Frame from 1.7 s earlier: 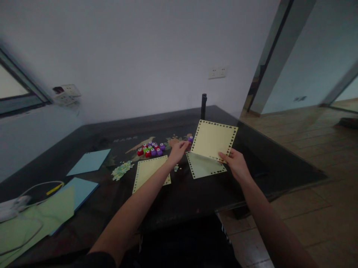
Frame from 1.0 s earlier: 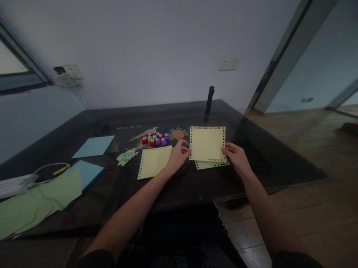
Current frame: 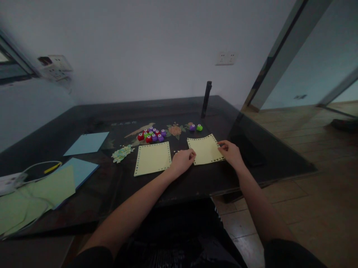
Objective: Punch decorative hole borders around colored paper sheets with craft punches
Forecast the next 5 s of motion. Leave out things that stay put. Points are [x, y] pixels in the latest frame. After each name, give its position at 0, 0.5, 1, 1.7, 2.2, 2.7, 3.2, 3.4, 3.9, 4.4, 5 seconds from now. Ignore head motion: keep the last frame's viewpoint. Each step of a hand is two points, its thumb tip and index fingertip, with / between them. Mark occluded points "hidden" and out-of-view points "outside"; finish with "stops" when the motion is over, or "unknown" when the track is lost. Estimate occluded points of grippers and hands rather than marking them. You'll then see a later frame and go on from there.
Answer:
left hand: [194, 157]/[196, 157] [194, 157]/[196, 157] [194, 158]/[196, 156] [195, 159]/[197, 156] [195, 159]/[196, 156] [195, 159]/[196, 156] [196, 158]/[197, 154] [187, 150]/[189, 146] [148, 149]/[148, 145] [151, 152]/[149, 144] [147, 149]/[148, 145]
right hand: [220, 149]/[218, 145] [220, 149]/[217, 145] [220, 149]/[217, 146] [220, 149]/[217, 147] [221, 149]/[217, 148] [220, 149]/[217, 148] [220, 147]/[218, 146] [213, 142]/[211, 142] [164, 146]/[164, 142] [165, 149]/[165, 144] [166, 146]/[164, 142]

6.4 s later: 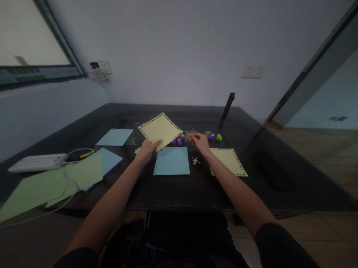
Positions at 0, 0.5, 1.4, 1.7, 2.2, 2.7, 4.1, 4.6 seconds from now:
yellow punched paper sheet: [161, 131] [161, 130] [181, 134] [182, 134] [186, 136] [187, 137] stops
purple craft punch: [182, 138] [183, 138] [200, 145] [201, 146] [199, 148] stops
left hand: [163, 141]/[162, 137] [166, 143]/[164, 137] [186, 150]/[184, 148] [186, 151]/[186, 149] [187, 153]/[186, 153] [185, 154]/[184, 144] [187, 154]/[187, 143] [187, 154]/[187, 142]
right hand: [191, 135]/[189, 138] [179, 137]/[185, 138] [200, 145]/[200, 142] [200, 146]/[200, 143] [198, 149]/[200, 146] [196, 150]/[199, 150] stops

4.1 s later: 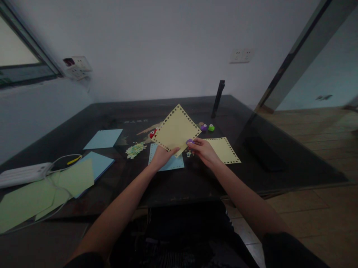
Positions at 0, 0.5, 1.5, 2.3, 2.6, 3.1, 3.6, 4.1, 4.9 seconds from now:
left hand: [179, 147]/[178, 137] [179, 148]/[178, 136] [179, 148]/[178, 137] [179, 148]/[178, 136] [180, 148]/[178, 137] [180, 148]/[178, 136] [180, 149]/[178, 137] [181, 149]/[180, 139] [180, 148]/[182, 153]

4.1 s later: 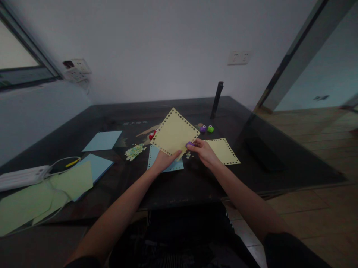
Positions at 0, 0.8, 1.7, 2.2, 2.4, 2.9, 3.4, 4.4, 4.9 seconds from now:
yellow punched paper sheet: [175, 134] [176, 131] [169, 128] [170, 128] [171, 129] [172, 130] [176, 132] [178, 131] [184, 135]
purple craft punch: [189, 144] [189, 142] [194, 141] [191, 144] [192, 149] [192, 146] [194, 143] [216, 126] [211, 132]
left hand: [180, 150]/[179, 140] [180, 150]/[181, 155] [175, 146]/[177, 148] [175, 146]/[177, 149] [175, 147]/[178, 149] [176, 147]/[177, 149] [176, 148]/[176, 153] [175, 145]/[174, 156] [178, 147]/[175, 158]
right hand: [187, 147]/[189, 144] [187, 145]/[190, 142] [197, 134]/[189, 141] [191, 139]/[189, 144] [187, 146]/[189, 150] [191, 141]/[191, 148] [189, 144]/[190, 143] [212, 127]/[213, 127] [209, 131]/[210, 128]

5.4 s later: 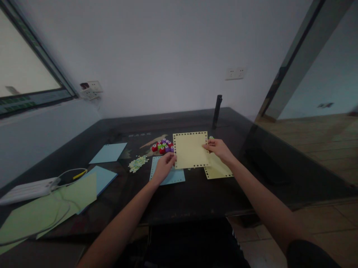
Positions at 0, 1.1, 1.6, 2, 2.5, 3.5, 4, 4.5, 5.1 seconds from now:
yellow punched paper sheet: [191, 150] [222, 163] stops
blue punched paper sheet: [171, 173] [171, 173] [171, 173] [171, 173] [171, 173] [165, 163] [172, 147] [179, 141] [196, 139]
left hand: [178, 158]/[178, 160] [205, 167]/[208, 167] [200, 163]/[202, 162] [161, 162]/[161, 156] [164, 165]/[163, 156] [157, 151]/[156, 150] [164, 155]/[165, 155] [158, 153]/[159, 157] [157, 150]/[156, 146]
right hand: [202, 146]/[204, 148] [228, 157]/[230, 157] [225, 150]/[228, 150] [180, 159]/[180, 154] [177, 162]/[178, 155] [177, 166]/[176, 164] [181, 155]/[179, 152] [184, 152]/[183, 152] [196, 152]/[196, 150]

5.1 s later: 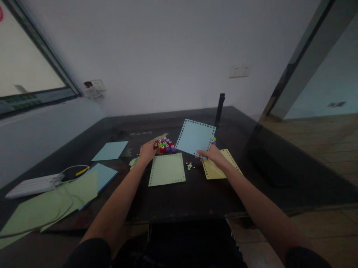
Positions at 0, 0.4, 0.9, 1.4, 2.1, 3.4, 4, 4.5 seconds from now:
red craft punch: [156, 146] [174, 150] [185, 158] stops
left hand: [157, 149]/[157, 144] [179, 152]/[177, 148] [187, 158]/[187, 155] stops
right hand: [196, 151]/[197, 149] [195, 150]/[196, 149] [194, 151]/[195, 150] [193, 153]/[194, 152] [191, 156]/[192, 150] [191, 155]/[191, 149] [190, 155]/[192, 143] [191, 155]/[191, 147]

